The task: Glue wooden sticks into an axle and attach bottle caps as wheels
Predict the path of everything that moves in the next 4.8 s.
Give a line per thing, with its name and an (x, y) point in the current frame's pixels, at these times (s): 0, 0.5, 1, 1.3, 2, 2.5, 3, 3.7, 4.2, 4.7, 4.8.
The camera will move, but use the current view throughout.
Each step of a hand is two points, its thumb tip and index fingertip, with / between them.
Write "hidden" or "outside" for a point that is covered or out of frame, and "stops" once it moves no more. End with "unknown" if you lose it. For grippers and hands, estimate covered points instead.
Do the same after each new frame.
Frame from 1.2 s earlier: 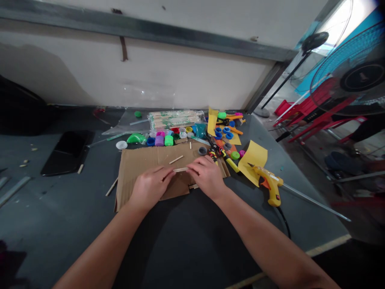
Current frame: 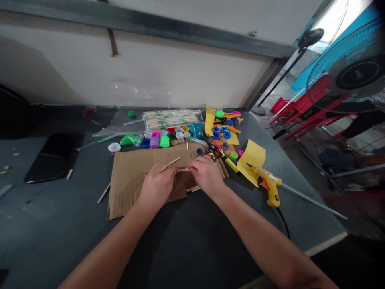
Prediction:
bundle of wooden sticks: (183, 169) (183, 170) (183, 170) (184, 170) (184, 167) (184, 166) (184, 166) (179, 160) (178, 159) (187, 166) (187, 166)
left hand: (176, 171)/(178, 175) (175, 170)/(178, 172) (176, 170)/(178, 171) (175, 169)/(178, 173) (175, 169)/(175, 169) (175, 168)/(175, 167) (174, 168)/(177, 162) (174, 165)/(174, 165) (175, 168)/(175, 168) (183, 172)/(183, 174) (184, 173)/(184, 176)
right hand: (190, 168)/(188, 171) (190, 168)/(189, 171) (190, 168)/(189, 170) (191, 168)/(190, 170) (192, 166)/(190, 167) (192, 165)/(189, 164) (192, 166)/(189, 166) (195, 163)/(192, 154) (195, 162)/(191, 157) (198, 159)/(193, 157) (197, 160)/(193, 160)

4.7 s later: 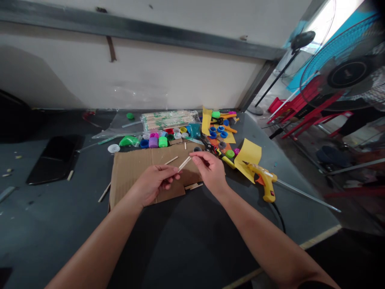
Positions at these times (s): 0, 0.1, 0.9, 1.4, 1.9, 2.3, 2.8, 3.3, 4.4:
bundle of wooden sticks: (184, 164) (185, 165) (169, 156) (169, 155) (169, 155) (169, 156) (169, 156) (170, 157) (169, 160)
short wooden stick piece: (185, 145) (185, 145) (185, 145) (176, 148) (170, 161) (171, 158) (182, 149) (183, 142) (184, 140)
left hand: (180, 169)/(181, 172) (182, 171)/(182, 174) (165, 160)/(166, 166) (164, 159)/(166, 166) (164, 159)/(166, 165) (164, 160)/(166, 165) (165, 160)/(166, 165) (165, 160)/(167, 165) (162, 162)/(166, 161)
right hand: (194, 157)/(190, 156) (194, 158)/(190, 158) (189, 143)/(190, 147) (179, 152)/(178, 152) (172, 160)/(172, 162) (175, 159)/(174, 161) (183, 151)/(182, 152) (184, 148)/(180, 149) (176, 159)/(175, 160)

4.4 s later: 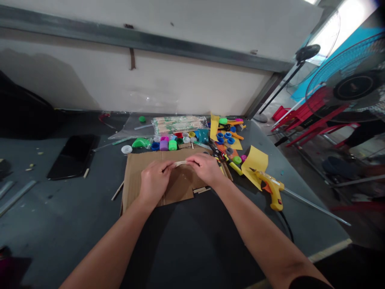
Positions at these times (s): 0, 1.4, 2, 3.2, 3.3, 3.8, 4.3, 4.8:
bundle of wooden sticks: (180, 163) (183, 160) (241, 172) (187, 163) stops
yellow hot glue gun: (271, 184) hidden (276, 179) (227, 167) (227, 168) (230, 166) (226, 168) (226, 168)
left hand: (173, 164)/(176, 163) (175, 165)/(175, 162) (238, 173)/(233, 170) (182, 168)/(181, 166) stops
right hand: (186, 162)/(185, 163) (249, 171)/(247, 173) (275, 194)/(279, 196) (222, 178)/(224, 184) (221, 179)/(221, 182) (222, 178)/(219, 179) (220, 176)/(223, 188) (219, 176)/(224, 189)

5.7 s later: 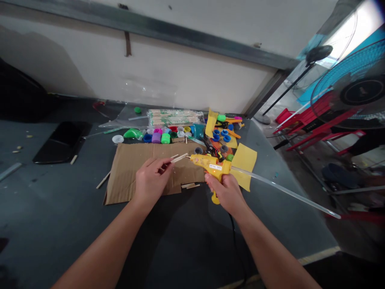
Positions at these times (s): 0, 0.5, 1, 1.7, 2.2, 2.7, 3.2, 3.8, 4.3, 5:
yellow hot glue gun: (212, 166) (205, 170) (203, 172) (212, 166) (208, 169) (210, 167) (203, 172) (202, 172) (203, 171) (210, 167)
right hand: (206, 174)/(205, 182) (199, 179)/(200, 186) (198, 182)/(196, 184) (206, 175)/(206, 180) (202, 178)/(201, 179) (204, 176)/(203, 181) (198, 182)/(196, 182) (197, 183)/(197, 186) (198, 181)/(197, 184) (205, 176)/(205, 180)

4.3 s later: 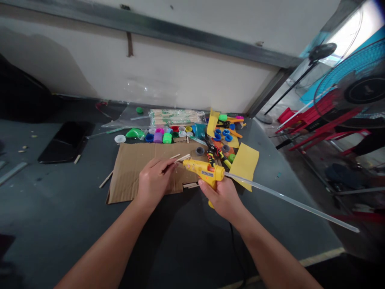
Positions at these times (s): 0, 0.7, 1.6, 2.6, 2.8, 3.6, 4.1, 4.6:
yellow hot glue gun: (205, 171) (212, 167) (212, 167) (205, 171) (211, 168) (222, 160) (216, 164) (215, 165)
right hand: (200, 181)/(199, 183) (207, 175)/(206, 179) (206, 176)/(205, 179) (200, 182)/(199, 185) (205, 177)/(205, 179) (218, 167)/(213, 175) (208, 172)/(212, 187) (207, 173)/(211, 186)

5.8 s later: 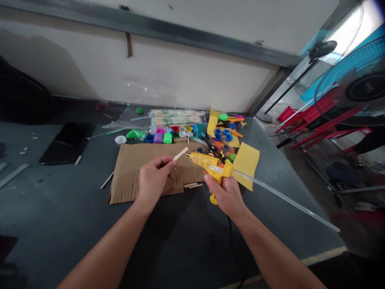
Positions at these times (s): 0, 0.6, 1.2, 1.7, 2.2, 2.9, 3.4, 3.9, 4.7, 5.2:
bundle of wooden sticks: (180, 154) (179, 154) (171, 151) (169, 150) (174, 152) (171, 151) (156, 144) (157, 146) (162, 147) hidden
yellow hot glue gun: (213, 167) (223, 159) (216, 160) (216, 176) (261, 178) (257, 173) (217, 193) (281, 181) (273, 192) (273, 184)
yellow paper sheet: (245, 165) (245, 165) (245, 165) (245, 165) (245, 165) (245, 165) (208, 176) (253, 163) (244, 172) (244, 172)
left hand: (177, 160)/(174, 160) (175, 161)/(173, 160) (168, 156)/(165, 157) (167, 155)/(164, 156) (171, 158)/(167, 157) (170, 157)/(166, 157) (155, 150)/(153, 151) (157, 150)/(154, 151) (161, 152)/(156, 152) unknown
right hand: (205, 176)/(205, 183) (226, 164)/(215, 171) (216, 170)/(211, 167) (217, 189)/(211, 183) (261, 191)/(258, 184) (257, 182)/(255, 179) (225, 212)/(218, 207) (277, 200)/(275, 191) (276, 204)/(269, 198) (272, 194)/(276, 192)

